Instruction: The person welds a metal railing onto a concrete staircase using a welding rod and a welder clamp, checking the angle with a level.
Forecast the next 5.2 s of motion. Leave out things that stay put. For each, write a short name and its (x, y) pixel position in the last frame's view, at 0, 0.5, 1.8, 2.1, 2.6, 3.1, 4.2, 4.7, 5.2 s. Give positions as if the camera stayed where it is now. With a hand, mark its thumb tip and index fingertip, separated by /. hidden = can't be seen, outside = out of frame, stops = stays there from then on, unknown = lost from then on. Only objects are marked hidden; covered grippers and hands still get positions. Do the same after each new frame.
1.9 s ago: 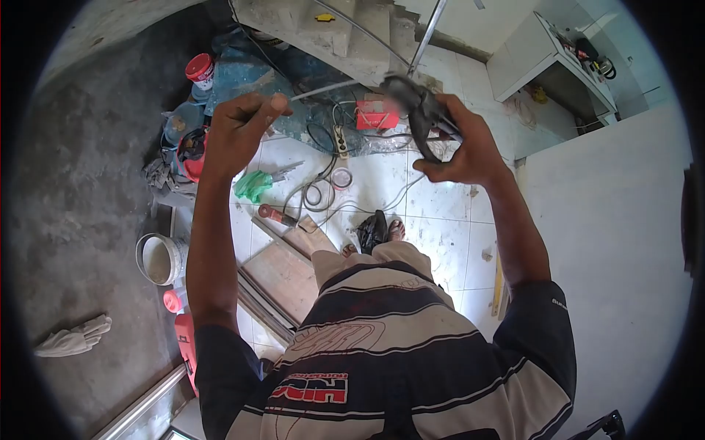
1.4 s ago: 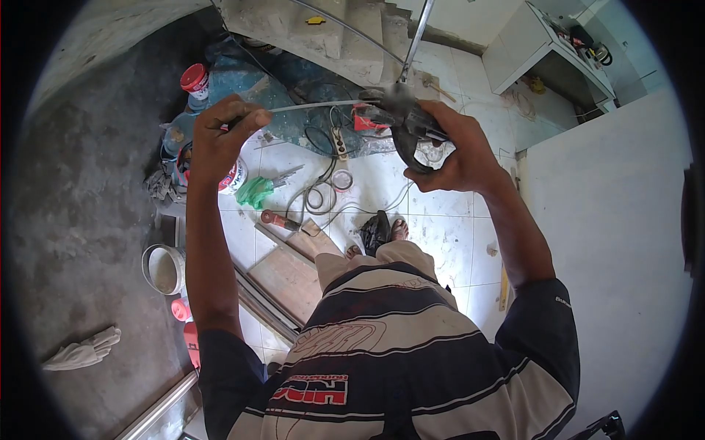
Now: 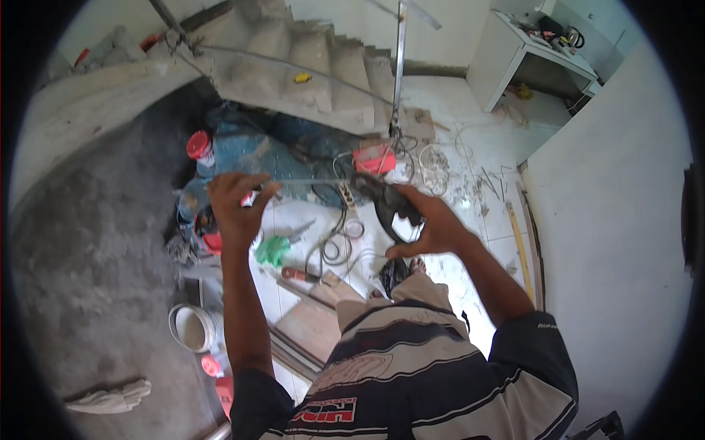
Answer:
black welding electrode holder: (388, 202) (461, 186) (433, 115) (432, 111) (406, 89) (399, 75) (403, 86) (401, 75) (397, 74)
thin gray welding rod: (295, 181) hidden (445, 87) (448, 79) (427, 61) (406, 44) (414, 48) (410, 45) (405, 40)
left hand: (277, 190)/(266, 181) (341, 131)/(332, 102) outside outside outside outside outside stops
right hand: (393, 257)/(393, 189) (436, 205)/(456, 188) (415, 112)/(431, 116) (414, 102)/(437, 118) (386, 84)/(413, 94) (376, 72)/(408, 76) (384, 83)/(412, 90) (381, 72)/(413, 75) (375, 72)/(407, 75)

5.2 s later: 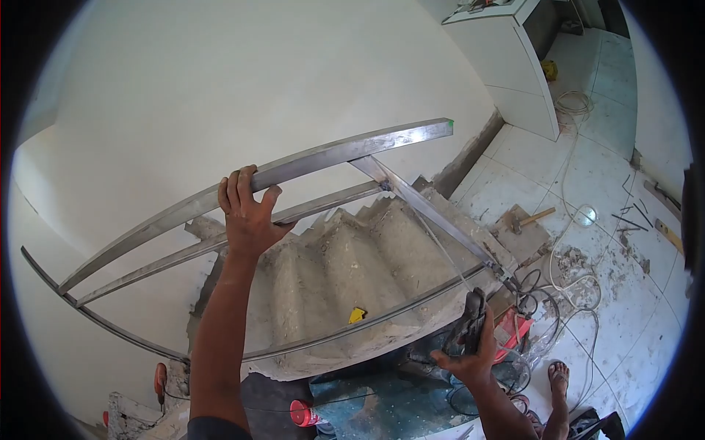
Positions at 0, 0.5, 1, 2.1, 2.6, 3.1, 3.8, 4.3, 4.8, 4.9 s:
left hand: (295, 214)/(274, 189) (296, 214)/(276, 190) (292, 215)/(276, 190) (296, 213)/(275, 189) (282, 207)/(257, 182) (295, 213)/(274, 188) stops

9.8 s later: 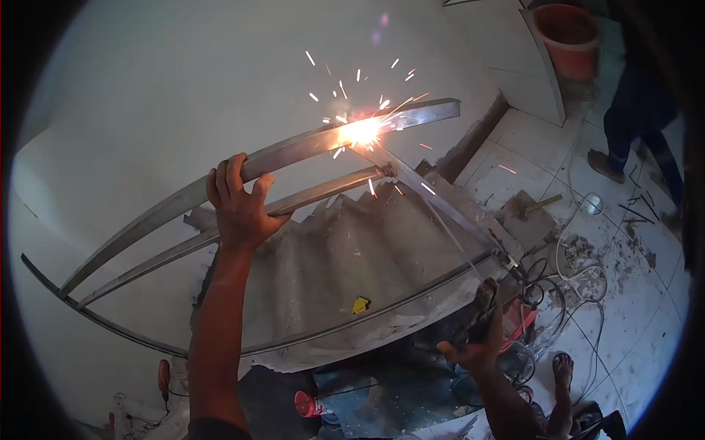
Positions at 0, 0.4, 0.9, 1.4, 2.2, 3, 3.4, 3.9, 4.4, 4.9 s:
black welding electrode holder: (480, 311) (478, 310) (478, 310) (481, 310) (479, 307) (473, 296) (469, 292) (463, 288) stops
thin gray welding rod: (434, 211) (427, 208) (427, 208) (431, 207) (431, 207) (427, 202) (419, 196) (412, 193) stops
left hand: (289, 200)/(268, 176) (293, 201)/(267, 177) (287, 203)/(269, 174) (294, 196)/(267, 175) (288, 200)/(266, 176) (293, 193)/(254, 156) (292, 190)/(269, 165) stops
right hand: (433, 350)/(492, 290) (434, 346)/(492, 290) (435, 349)/(489, 286) (436, 347)/(494, 290) (438, 348)/(495, 288) (431, 337)/(483, 278) (427, 330)/(481, 275) (422, 328)/(475, 269) stops

